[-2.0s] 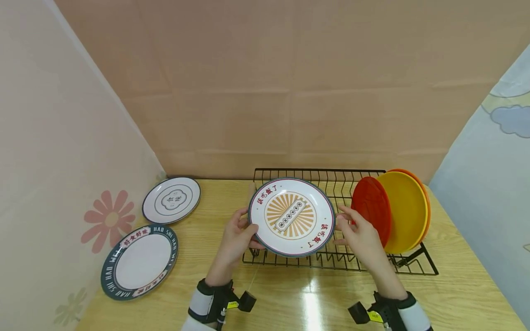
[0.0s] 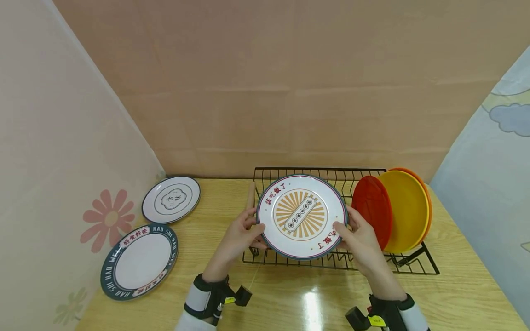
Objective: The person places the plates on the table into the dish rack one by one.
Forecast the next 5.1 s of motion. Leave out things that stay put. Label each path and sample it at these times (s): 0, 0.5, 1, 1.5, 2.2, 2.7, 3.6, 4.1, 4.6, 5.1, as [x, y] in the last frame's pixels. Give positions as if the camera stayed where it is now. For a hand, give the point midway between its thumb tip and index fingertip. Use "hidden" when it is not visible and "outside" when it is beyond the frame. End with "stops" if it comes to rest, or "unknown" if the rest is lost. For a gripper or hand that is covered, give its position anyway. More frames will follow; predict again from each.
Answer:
white plate with orange sunburst: [301, 216] [308, 214] [316, 213] [333, 203] [352, 195] [359, 196] [368, 201] [370, 202] stops
left hand: [266, 218] [251, 208] [243, 203] [249, 208] stops
right hand: [342, 214] [350, 211] [359, 207] [374, 197] [396, 187] [400, 185] [398, 184] stops

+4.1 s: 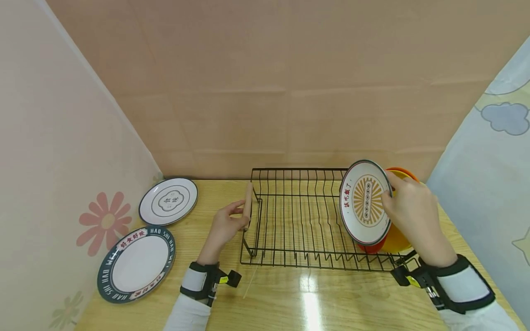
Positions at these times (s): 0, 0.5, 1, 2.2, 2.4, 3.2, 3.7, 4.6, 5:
white plate with orange sunburst: [367, 202] [369, 203] [370, 204] [368, 212] stops
right hand: [395, 182] [396, 180] [397, 181] [395, 191] [395, 192] [391, 193] [391, 189] stops

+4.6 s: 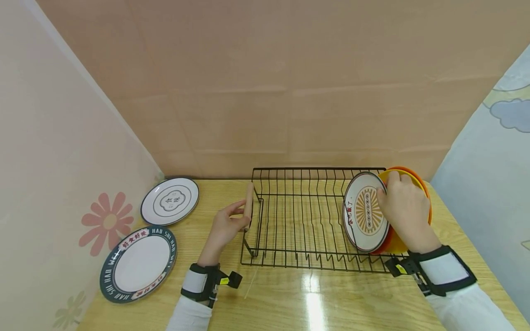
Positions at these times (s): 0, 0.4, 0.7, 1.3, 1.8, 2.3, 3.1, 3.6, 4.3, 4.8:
left hand: [250, 210] [250, 211] [250, 211] [250, 211] [250, 211] [250, 211] [250, 211] [250, 211] [246, 211] [218, 218]
right hand: [394, 187] [394, 185] [392, 184] [402, 190] [428, 202] [452, 224] [441, 242] [435, 244] stops

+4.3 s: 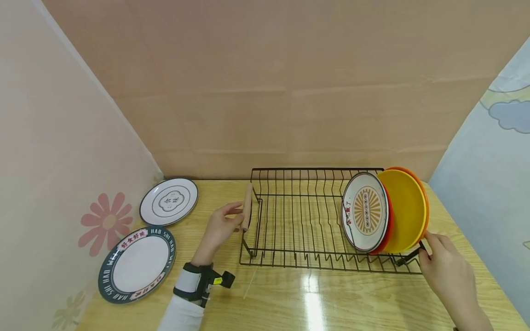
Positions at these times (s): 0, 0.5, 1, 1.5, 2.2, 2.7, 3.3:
left hand: [245, 211] [217, 218] [186, 223] [155, 229] [126, 239] [122, 247] [124, 253]

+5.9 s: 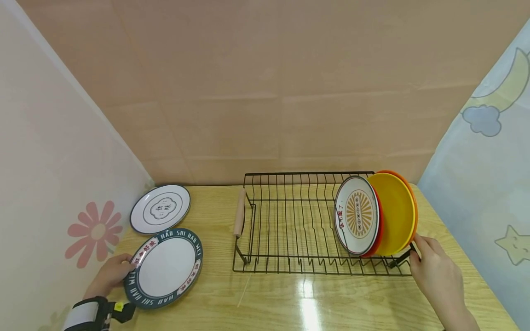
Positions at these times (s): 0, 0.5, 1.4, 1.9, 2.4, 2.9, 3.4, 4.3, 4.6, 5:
white plate with teal lettered rim: [164, 268] [169, 258] [177, 246] [178, 242] [182, 237] [193, 234] [208, 233] [236, 232] [247, 234] [259, 235]
left hand: [133, 267] [136, 258] [143, 245] [141, 243] [144, 235] [155, 231] [172, 227] [201, 224] [214, 224] [225, 225]
right hand: [422, 246] [423, 246] [423, 247] [422, 247] [423, 247] [429, 243] [436, 240] [401, 234] [374, 231] [353, 229]

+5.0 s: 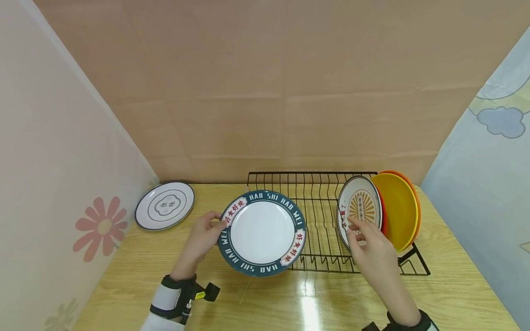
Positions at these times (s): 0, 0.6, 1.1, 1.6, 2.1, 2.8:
left hand: [229, 223] [229, 222] [231, 221] [234, 223] [234, 225] [220, 212]
right hand: [355, 228] [322, 220] [308, 222] [308, 223] [308, 222] [312, 217]

